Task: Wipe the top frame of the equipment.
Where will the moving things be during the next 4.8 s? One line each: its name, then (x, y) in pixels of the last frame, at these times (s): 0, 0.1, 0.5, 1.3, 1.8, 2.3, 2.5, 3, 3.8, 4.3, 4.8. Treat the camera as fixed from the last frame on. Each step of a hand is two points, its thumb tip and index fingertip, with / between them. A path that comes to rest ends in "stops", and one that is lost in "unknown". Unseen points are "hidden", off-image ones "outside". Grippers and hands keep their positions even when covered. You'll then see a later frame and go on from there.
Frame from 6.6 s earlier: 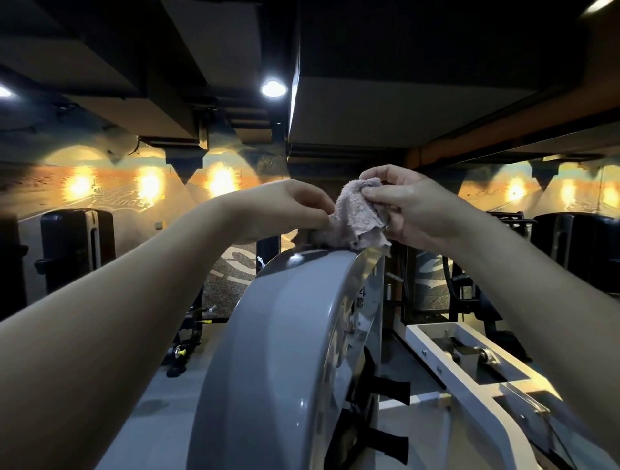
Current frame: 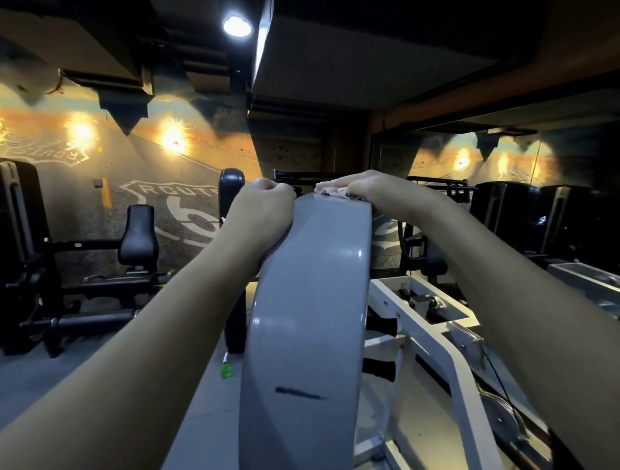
small pale pink cloth: hidden (333, 194) (338, 207) (350, 245) (357, 238) (328, 287) (316, 299) (307, 301) (292, 303) (315, 367) outside
left hand: (284, 185)/(288, 185) (282, 186)/(289, 186) (256, 230)/(280, 228) (261, 258)/(283, 260) (253, 266)/(279, 256) (228, 303)/(258, 296) (207, 313)/(230, 305) (184, 328)/(204, 319) (205, 336)/(223, 332) (219, 401)/(230, 388) (249, 444)/(254, 460)

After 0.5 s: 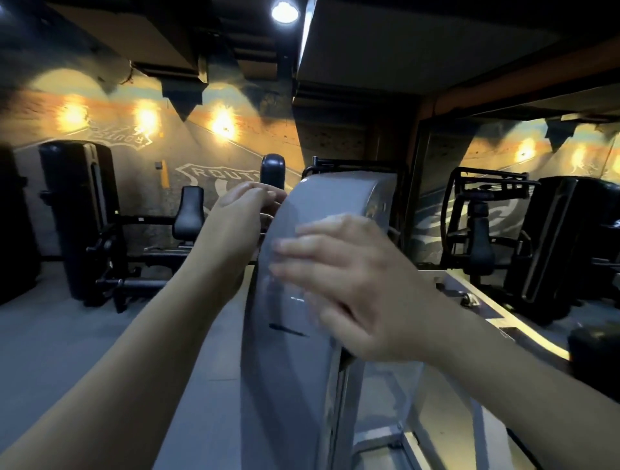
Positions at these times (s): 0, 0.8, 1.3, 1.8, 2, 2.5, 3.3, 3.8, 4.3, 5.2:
small pale pink cloth: (344, 184) (343, 213) (351, 208) (318, 246) (308, 256) (300, 257) (289, 257) (302, 310) (321, 469) outside
left hand: (268, 198)/(288, 197) (267, 220)/(286, 224) (259, 225)/(283, 220) (240, 256)/(264, 252) (225, 264)/(242, 258) (209, 276)/(223, 269) (223, 283)/(236, 280) (230, 335)/(240, 327) (249, 367)/(254, 383) outside/(241, 468)
right hand: (315, 288)/(280, 264) (341, 225)/(357, 177) (338, 206)/(375, 175) (290, 282)/(294, 230) (278, 297)/(276, 243) (250, 268)/(282, 265) (252, 280)/(253, 238) (299, 339)/(318, 287) outside/(347, 425) outside

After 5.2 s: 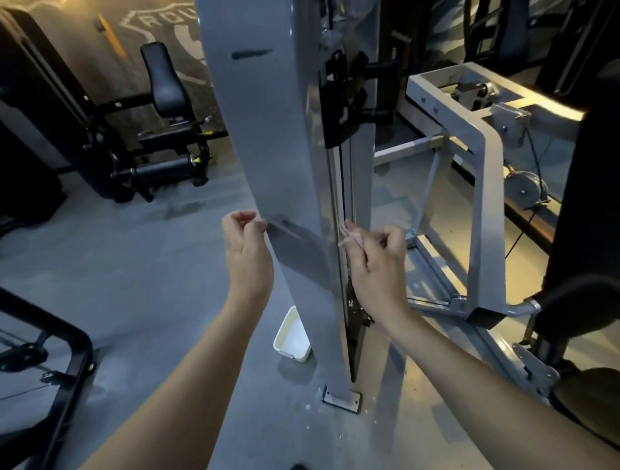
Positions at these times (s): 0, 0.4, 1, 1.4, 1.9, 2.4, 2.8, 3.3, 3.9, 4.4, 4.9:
small pale pink cloth: (351, 235) hidden hidden hidden (315, 277) (208, 244) (231, 117) (260, 210) (252, 256) (204, 198) (209, 177)
left hand: (258, 223)/(259, 216) (264, 199)/(250, 178) (243, 174)/(249, 170) (219, 183)/(245, 180) (243, 249)/(247, 247) (213, 229)/(209, 232) (227, 135)/(234, 107) (263, 237)/(267, 219) (252, 246)/(262, 239) (211, 184)/(211, 196) (209, 170)/(215, 178)
right hand: (351, 241)/(347, 227) (344, 252)/(337, 257) (332, 182)/(305, 216) (335, 230)/(316, 215) (319, 284)/(325, 251) (227, 245)/(227, 242) (274, 215)/(265, 209) (292, 236)/(285, 238) (259, 266)/(253, 263) (206, 205)/(216, 205) (214, 175)/(211, 189)

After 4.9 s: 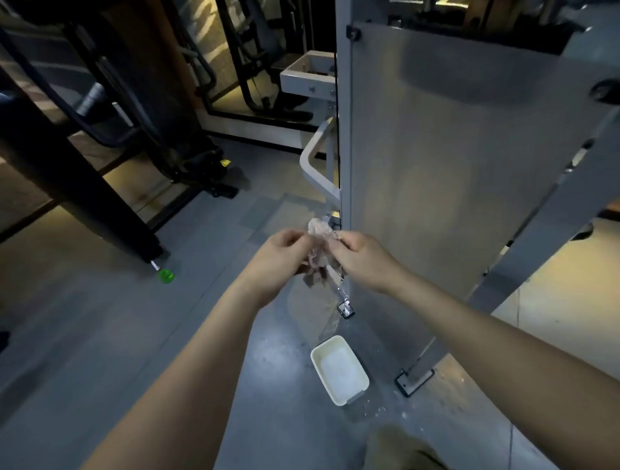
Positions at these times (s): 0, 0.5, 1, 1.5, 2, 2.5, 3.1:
small pale pink cloth: (320, 247) (354, 217) (394, 242) (368, 313) (339, 383) (348, 392) (348, 392)
left hand: (313, 236)/(319, 244) (338, 209)/(336, 216) (392, 226)/(383, 238) (373, 301)/(371, 301) (335, 365)/(333, 367) (340, 374)/(343, 373) (334, 261)/(330, 267)
right hand: (325, 237)/(335, 260) (371, 222)/(363, 217) (404, 242)/(406, 262) (384, 331)/(379, 333) (344, 408)/(347, 403) (356, 419)/(362, 424) (360, 308)/(355, 304)

